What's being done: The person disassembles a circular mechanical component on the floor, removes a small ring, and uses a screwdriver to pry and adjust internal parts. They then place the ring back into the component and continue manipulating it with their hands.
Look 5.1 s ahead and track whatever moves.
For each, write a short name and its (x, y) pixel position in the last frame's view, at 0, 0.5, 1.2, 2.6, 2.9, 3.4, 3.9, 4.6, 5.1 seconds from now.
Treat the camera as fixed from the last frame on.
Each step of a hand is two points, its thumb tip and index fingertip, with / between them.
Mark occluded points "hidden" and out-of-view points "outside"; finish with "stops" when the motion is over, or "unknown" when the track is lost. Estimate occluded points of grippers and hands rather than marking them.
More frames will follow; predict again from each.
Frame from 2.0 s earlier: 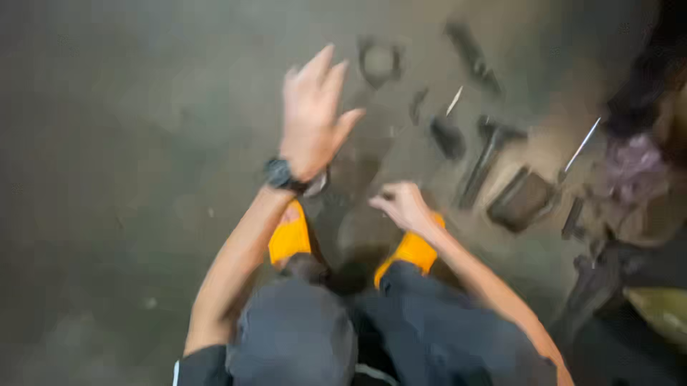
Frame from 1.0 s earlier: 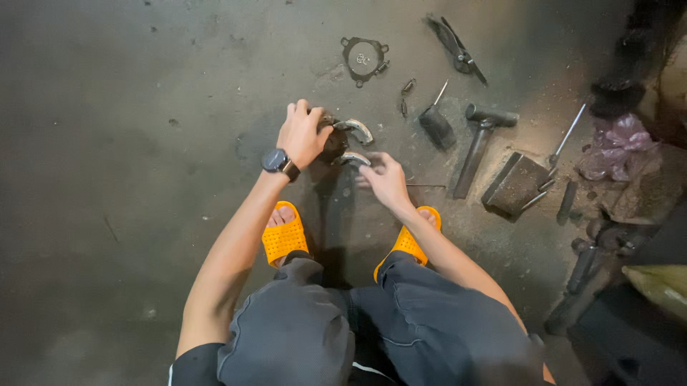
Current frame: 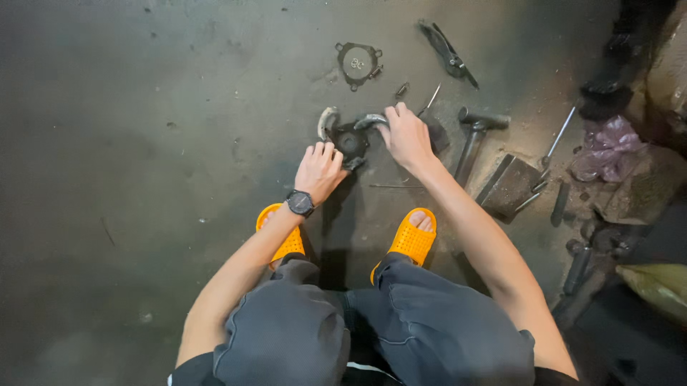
round three-shoe clutch assembly: (349, 142) (349, 135) (350, 136) (343, 137) (304, 128) (332, 136) (332, 137) (328, 141) (389, 192)
left hand: (343, 173)/(335, 153) (345, 169)/(336, 145) (344, 168)/(336, 146) (333, 169)/(330, 147) (294, 161)/(264, 132) (334, 168)/(307, 119) (337, 165)/(312, 119) (299, 175)/(283, 150) (388, 245)/(355, 138)
right hand: (382, 128)/(387, 119) (365, 137)/(366, 130) (370, 137)/(367, 133) (368, 146)/(368, 141) (341, 125)/(337, 113) (356, 125)/(359, 119) (354, 137)/(357, 131) (322, 169)/(312, 115) (440, 182)/(417, 169)

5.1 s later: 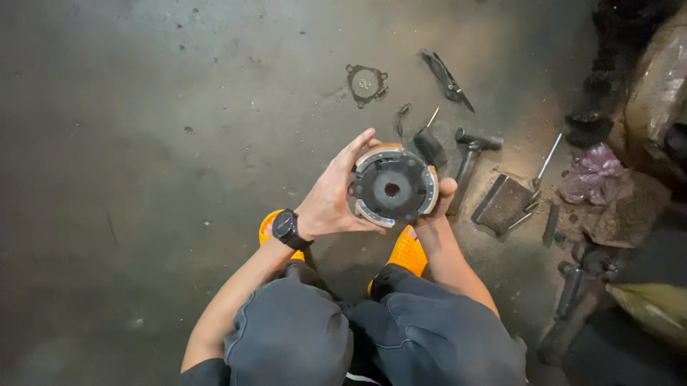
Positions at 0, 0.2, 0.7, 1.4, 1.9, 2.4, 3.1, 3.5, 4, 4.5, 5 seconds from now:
round three-shoe clutch assembly: (393, 188) (395, 184) (403, 180) (389, 183) (388, 181) (354, 151) (364, 144) (363, 146) (362, 146) (362, 145) (357, 155)
small dark coil spring: (399, 128) (399, 128) (399, 128) (399, 128) (399, 128) (399, 128) (383, 156) (373, 174) hidden hidden hidden
left hand: (391, 234)/(365, 132) (396, 230)/(372, 141) (400, 230)/(376, 141) (393, 220)/(368, 146) (393, 218)/(366, 144) (348, 189)/(338, 147) (358, 172)/(357, 160) (368, 180)/(368, 175) (362, 165)/(359, 162) (341, 161)/(339, 150) (344, 181)/(368, 140)
right hand: (439, 182)/(418, 169) (446, 172)/(415, 162) (458, 163)/(421, 144) (431, 170)/(412, 170) (429, 168)/(412, 170) (342, 163)/(361, 115) (376, 162)/(380, 157) (374, 178)/(376, 177) (391, 155)/(388, 150) (381, 149)/(387, 137) (411, 120)/(405, 113)

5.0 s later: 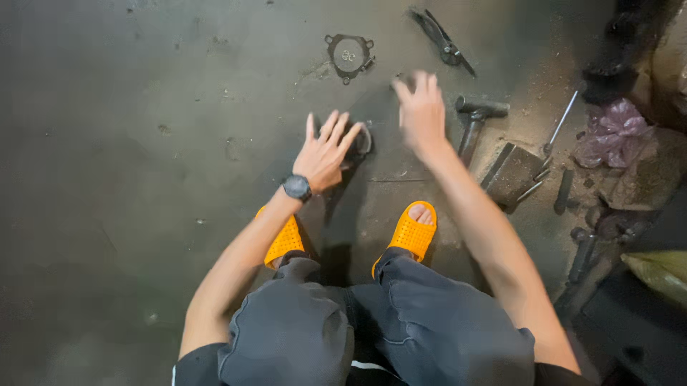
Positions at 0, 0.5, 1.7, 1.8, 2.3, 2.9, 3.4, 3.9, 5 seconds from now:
round three-shoe clutch assembly: (349, 139) (349, 127) (352, 126) (353, 125) (352, 121) (353, 122) (354, 123) (357, 126) (350, 169)
small dark coil spring: (398, 78) (360, 158) hidden hidden hidden hidden hidden hidden hidden
small dark coil spring: (368, 63) (368, 63) (368, 63) (368, 63) (366, 98) (364, 136) hidden hidden hidden
thin metal hook rod: (403, 180) (403, 180) (403, 180) (403, 180) (403, 180) (403, 180) (403, 180) (407, 185) (317, 173)
left hand: (337, 168)/(359, 123) (353, 164)/(355, 160) (369, 155)/(347, 102) (359, 157)/(359, 104) (353, 149)/(349, 129) (356, 145)/(355, 143) (363, 142)/(355, 140) (361, 164)/(356, 102) (343, 176)/(338, 144)
right hand: (405, 97)/(398, 89) (363, 159)/(365, 158) (386, 105)/(387, 97) (383, 80)/(379, 70) (368, 133)/(366, 127) (376, 131)/(372, 124) (371, 128)/(381, 120) (401, 188)/(403, 183) (367, 176)/(369, 173)

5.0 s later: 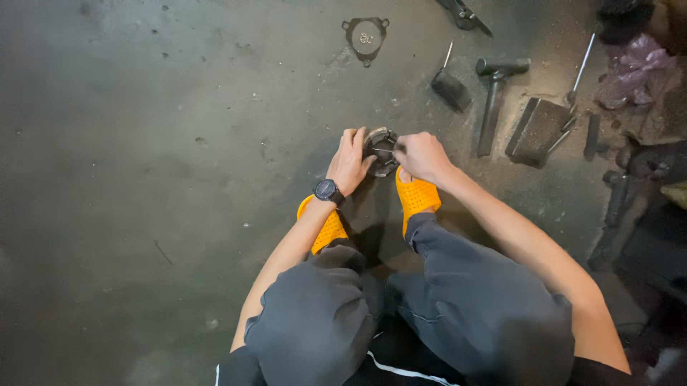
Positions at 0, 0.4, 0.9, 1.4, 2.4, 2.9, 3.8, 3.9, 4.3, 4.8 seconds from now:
round three-shoe clutch assembly: (380, 152) (386, 152) (385, 151) (380, 153) (387, 154) (387, 154) (390, 150) (389, 151) (386, 155) (395, 153)
left hand: (374, 160)/(365, 129) (375, 158)/(367, 138) (376, 153)/(364, 141) (374, 149)/(364, 143) (377, 167)/(370, 140) (383, 162)/(373, 141) (384, 155)/(369, 146) (383, 154)/(368, 146) (377, 148)/(369, 143) (397, 156)/(410, 129)
right hand: (398, 155)/(399, 152) (388, 166)/(386, 170) (388, 162)/(387, 162) (379, 151)/(385, 153) (408, 147)/(412, 150) (400, 152)/(402, 154) (395, 157)/(395, 161) (395, 158)/(393, 161) (372, 135)/(376, 140) (450, 158)/(453, 159)

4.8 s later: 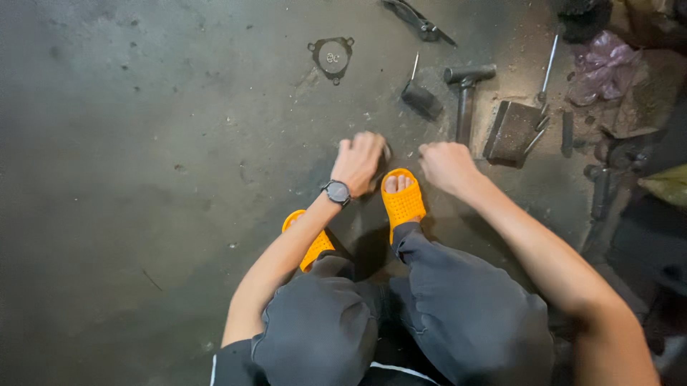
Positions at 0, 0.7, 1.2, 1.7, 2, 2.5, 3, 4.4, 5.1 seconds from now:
round three-shoe clutch assembly: (370, 161) (372, 161) (373, 159) (371, 161) (373, 160) (346, 116) (342, 119) (337, 118) (328, 119)
thin metal hook rod: hidden hidden (369, 167) hidden hidden hidden (427, 138) stops
metal pliers: (418, 21) (418, 21) (418, 21) (418, 21) (418, 21) (418, 21) (420, 12) (389, 117) (375, 112)
left hand: (373, 164)/(383, 136) (363, 170)/(355, 145) (367, 164)/(351, 155) (365, 161)/(352, 154) (361, 159)/(353, 150) (329, 115)/(323, 97) (354, 145)/(331, 111) (350, 146)/(330, 94) (351, 134)/(308, 98)
right hand: (424, 162)/(428, 162) (382, 168)/(384, 171) (376, 173)/(374, 174) (374, 160)/(379, 160) (362, 144)/(371, 151) (437, 90)/(441, 91) (428, 24)/(424, 15) (375, 114)/(363, 110) (373, 109)/(365, 107)

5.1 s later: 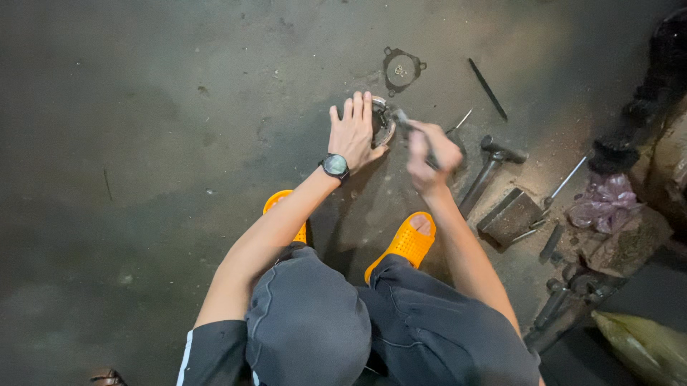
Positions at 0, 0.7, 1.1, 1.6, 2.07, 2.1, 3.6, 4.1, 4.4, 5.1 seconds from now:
flat dark ring plate with three lugs: (401, 71) (401, 71) (401, 71) (401, 71) (398, 74) (399, 74) (373, 131) stops
metal pliers: (421, 138) (433, 136) (422, 144) (465, 94) stops
left hand: (385, 146)/(367, 93) (368, 159)/(382, 101) (381, 156)/(373, 100) (382, 154)/(372, 101) (387, 156)/(369, 103) (387, 156)/(368, 103) (355, 131)/(344, 129) (355, 131)/(342, 129) (357, 123)/(344, 123) (395, 70)/(396, 64)
right hand: (424, 134)/(417, 128) (429, 124)/(419, 119) (409, 127)/(403, 128) (451, 91)/(484, 81) (409, 63)/(414, 53) (408, 65)/(414, 52) (386, 144)/(393, 136) (388, 148)/(396, 144) (400, 143)/(407, 141) (463, 104)/(469, 105)

